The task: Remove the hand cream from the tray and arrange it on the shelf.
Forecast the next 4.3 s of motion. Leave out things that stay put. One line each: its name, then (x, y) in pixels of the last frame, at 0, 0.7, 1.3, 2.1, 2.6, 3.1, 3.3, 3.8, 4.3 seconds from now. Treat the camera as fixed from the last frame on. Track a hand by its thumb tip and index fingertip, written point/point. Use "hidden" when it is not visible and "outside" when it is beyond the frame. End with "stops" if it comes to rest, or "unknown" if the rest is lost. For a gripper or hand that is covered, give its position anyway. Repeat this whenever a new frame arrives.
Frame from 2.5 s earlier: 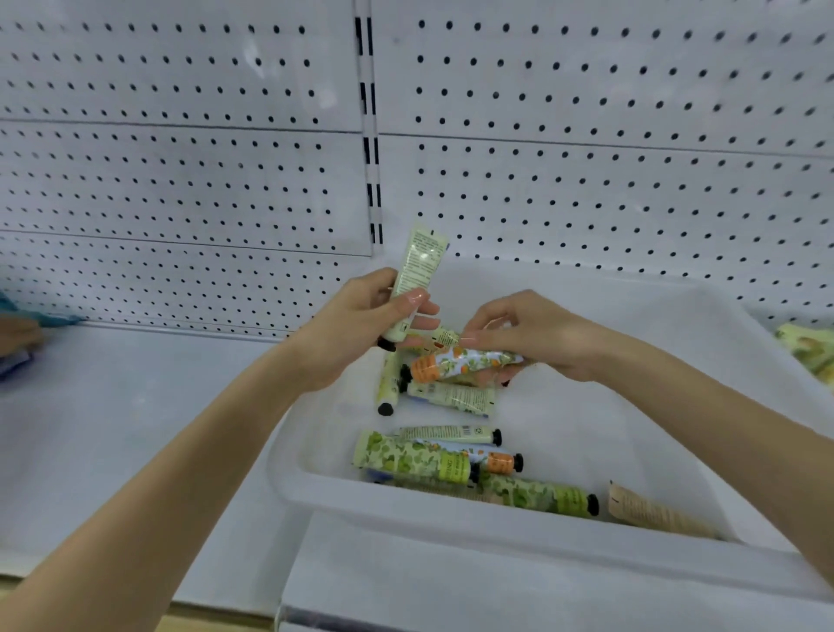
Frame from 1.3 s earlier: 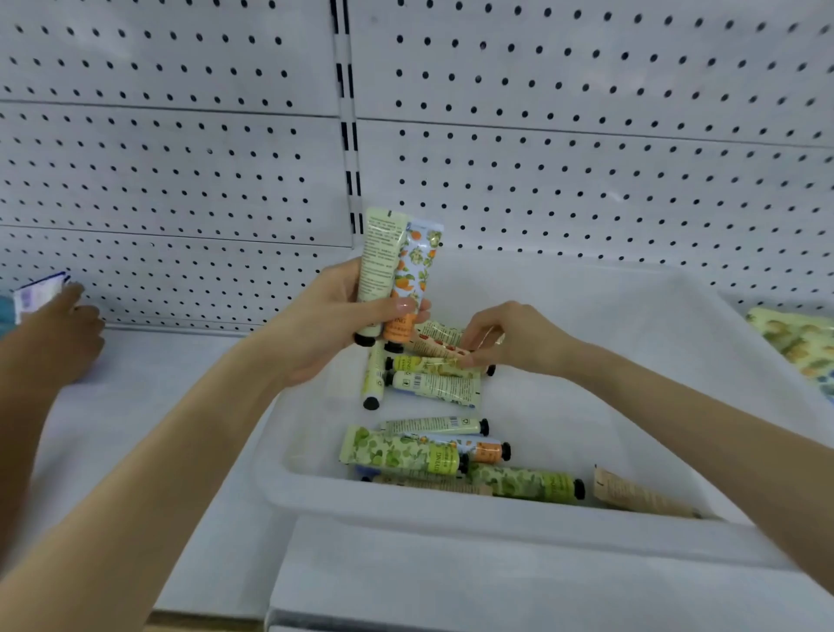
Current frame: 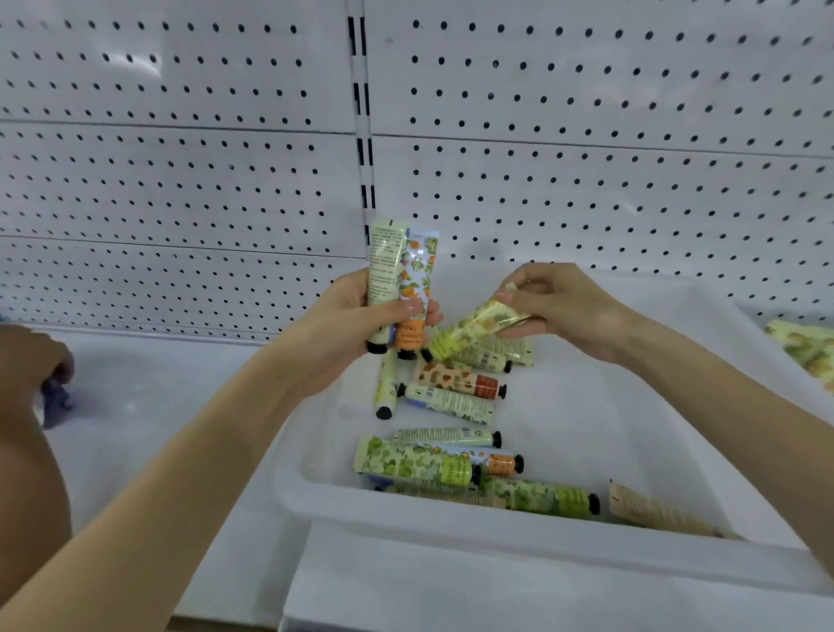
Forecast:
blue-flower hand cream tube: (383, 284) (413, 287) (390, 277) (475, 245) outside outside outside outside outside
blue and orange hand cream tube: (414, 292) (426, 355) (413, 342) (500, 317) outside outside outside outside outside
yellow pineapple hand cream tube: (472, 331) (440, 308) (420, 291) (501, 257) outside outside outside outside outside
red strawberry hand cream tube: (459, 379) (459, 379) (460, 380) (637, 277) outside outside outside outside outside
left hand: (420, 302)/(427, 282) (451, 311)/(453, 308) (439, 323)/(435, 302) (534, 273)/(523, 273) outside outside outside outside outside
right hand: (497, 300)/(496, 304) (466, 276)/(476, 281) (479, 379)/(486, 377) (628, 302)/(615, 309) outside outside outside outside outside

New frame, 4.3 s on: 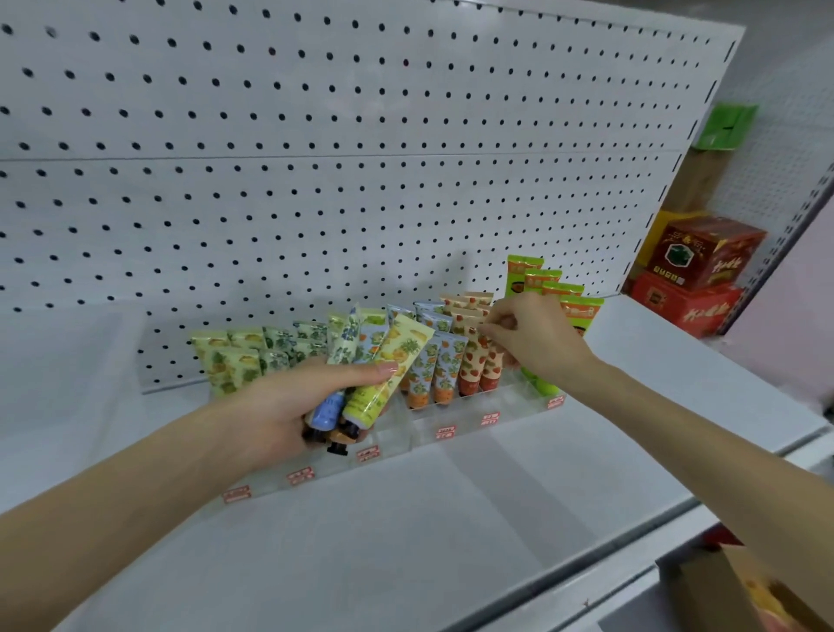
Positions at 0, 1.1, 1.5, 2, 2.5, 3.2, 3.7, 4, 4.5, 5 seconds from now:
blue-flower hand cream tube: (339, 362) (349, 368) (209, 301) (52, 320) (43, 324) (35, 323) (36, 324) (30, 320) (121, 336) (237, 366)
blue and orange hand cream tube: (365, 362) (372, 376) (241, 319) (89, 333) (53, 321) (41, 321) (36, 319) (33, 317) (110, 353) (327, 351)
yellow pineapple hand cream tube: (386, 373) (405, 381) (382, 339) (229, 384) (188, 382) (199, 385) (201, 384) (210, 384) stops
left hand: (403, 379)/(391, 400) (416, 390)/(397, 386) (278, 311)/(289, 310) (129, 326)/(153, 309) (112, 308)/(131, 299) (104, 303)/(117, 296) (104, 301)/(117, 294) (103, 302)/(113, 292) (173, 367)/(195, 342) (297, 362)/(290, 374)
right hand: (481, 324)/(487, 336) (435, 325)/(437, 339) (402, 288)/(411, 309) (246, 343)/(259, 359) (198, 341)/(214, 358) (206, 353)/(217, 366) (206, 352)/(218, 361) (198, 350)/(210, 352) (193, 291)/(195, 307) (389, 300)/(403, 315)

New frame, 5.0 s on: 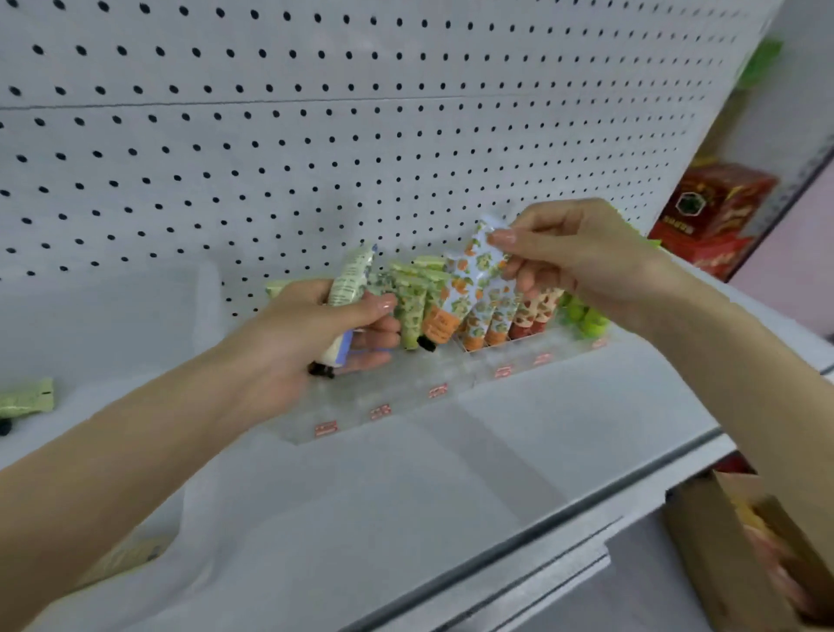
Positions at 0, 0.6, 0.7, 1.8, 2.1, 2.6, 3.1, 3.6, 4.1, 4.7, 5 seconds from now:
blue-flower hand cream tube: (344, 306) (445, 310) (433, 316) (437, 320) (457, 309) (474, 312) (437, 311) (405, 317) (387, 341) (385, 339) (380, 345)
blue and orange hand cream tube: (465, 283) (528, 303) (515, 305) (500, 323) (494, 328) stops
left hand: (399, 302)/(393, 313) (454, 306)/(464, 301) (443, 315)/(453, 307) (438, 299)/(450, 306) (457, 299)/(472, 298) (486, 341)/(478, 305) (416, 343)/(395, 350) (376, 406)/(353, 405) (366, 432)/(348, 393) (363, 431)/(344, 388) (390, 452)/(368, 410)
right hand: (492, 240)/(500, 255) (532, 285)/(539, 297) (518, 291)/(528, 303) (497, 319)/(507, 314) (525, 280)/(525, 277) (488, 303)/(491, 314) (445, 284)/(460, 296) (414, 298)/(422, 308) (391, 324)/(398, 322) (388, 329)/(396, 314) (395, 311)/(404, 290)

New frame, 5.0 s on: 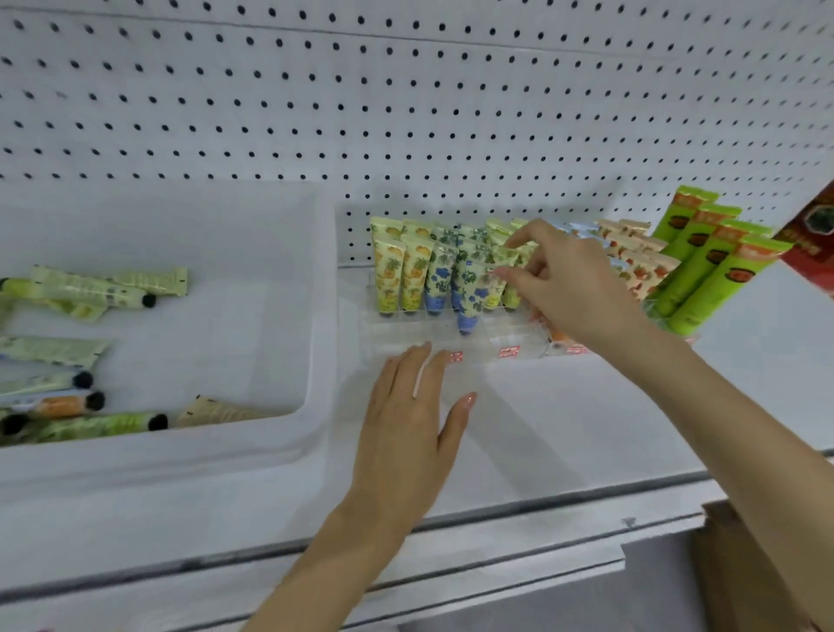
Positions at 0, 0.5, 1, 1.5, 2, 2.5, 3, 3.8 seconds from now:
yellow pineapple hand cream tube: (147, 280) (140, 284) (134, 287) (127, 290) (93, 285) (21, 255) (1, 254) outside
pale green hand cream tube: (91, 289) (91, 289) (91, 289) (103, 304) (72, 306) outside outside outside
left hand: (469, 388)/(450, 351) (176, 393)/(172, 293) outside outside outside outside outside/(11, 280) outside/(6, 287)
right hand: (494, 265)/(505, 247) (266, 266)/(275, 244) (45, 279)/(91, 252) (116, 314)/(155, 288) (90, 313)/(114, 302) (25, 286)/(38, 288) (6, 282)/(36, 283) outside

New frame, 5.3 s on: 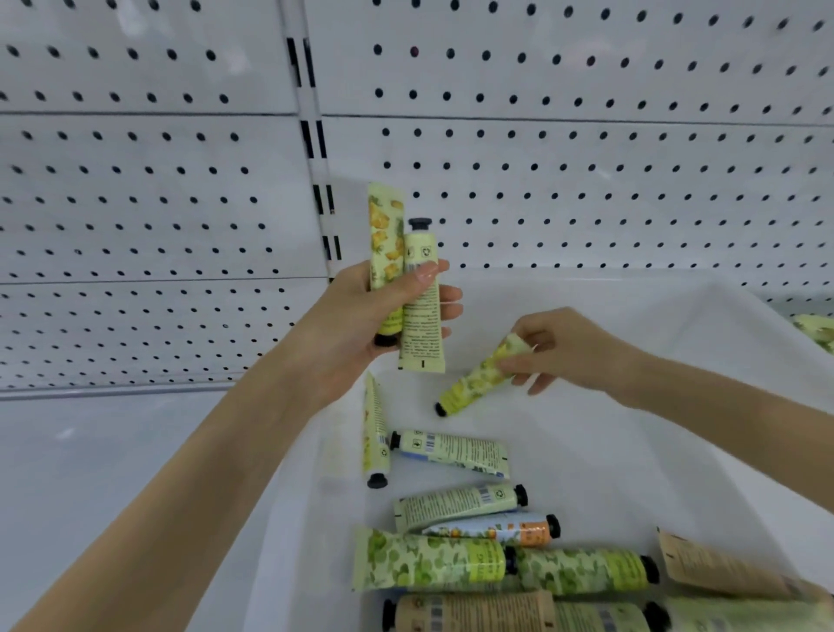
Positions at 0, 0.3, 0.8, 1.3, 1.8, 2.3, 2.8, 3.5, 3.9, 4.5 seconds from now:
yellow pineapple hand cream tube: (386, 261) (428, 287) (441, 292) (420, 275) (419, 274) (505, 256) outside outside outside outside
pale green hand cream tube: (421, 300) (442, 345) (441, 355) (440, 294) (436, 298) (483, 374) outside outside outside outside
yellow pineapple hand cream tube: (482, 375) (516, 319) (484, 346) (454, 322) (452, 322) (543, 311) outside outside outside outside
blue-flower hand cream tube: (451, 451) (451, 451) (451, 451) (451, 451) (449, 462) (812, 423) outside outside outside outside
left hand: (434, 270)/(451, 265) (472, 314)/(484, 318) (484, 337)/(497, 332) (476, 344)/(473, 319) (475, 341)/(473, 317) (572, 315)/(559, 298) outside outside outside outside
right hand: (498, 368)/(503, 362) (548, 295)/(533, 297) (503, 317)/(505, 318) (492, 359)/(498, 358) (448, 468)/(460, 444) (742, 367)/(714, 369) outside outside outside outside

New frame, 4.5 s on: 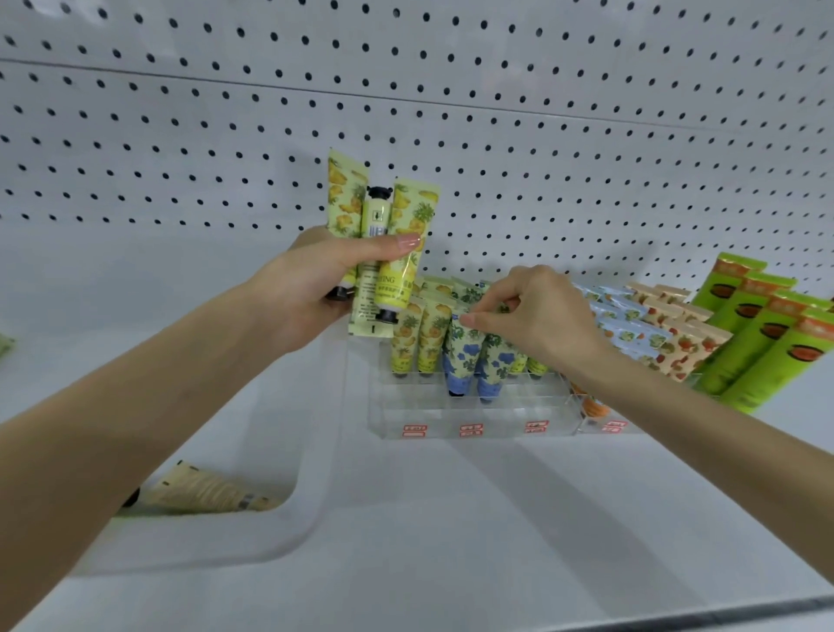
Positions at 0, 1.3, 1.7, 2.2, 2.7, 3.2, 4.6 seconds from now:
yellow pineapple hand cream tube: (345, 219) (384, 223) (392, 236) (286, 233) (277, 262) (280, 261) (280, 249)
pale green hand cream tube: (371, 261) (406, 277) (428, 280) (326, 279) (318, 295) (320, 298) (333, 290)
yellow pineapple hand cream tube: (404, 249) (447, 265) (609, 300) (514, 320) (433, 345) (431, 348) hidden
left hand: (423, 246)/(415, 234) (450, 250)/(456, 256) (441, 257)/(453, 249) (340, 259)/(350, 255) (330, 274)/(342, 275) (331, 275)/(348, 274) (331, 267)/(366, 257)
right hand: (455, 310)/(470, 316) (417, 294)/(434, 307) (579, 327)/(579, 301) (521, 294)/(529, 298) (429, 304)/(445, 306) (430, 306)/(440, 306) (328, 311)/(302, 346)

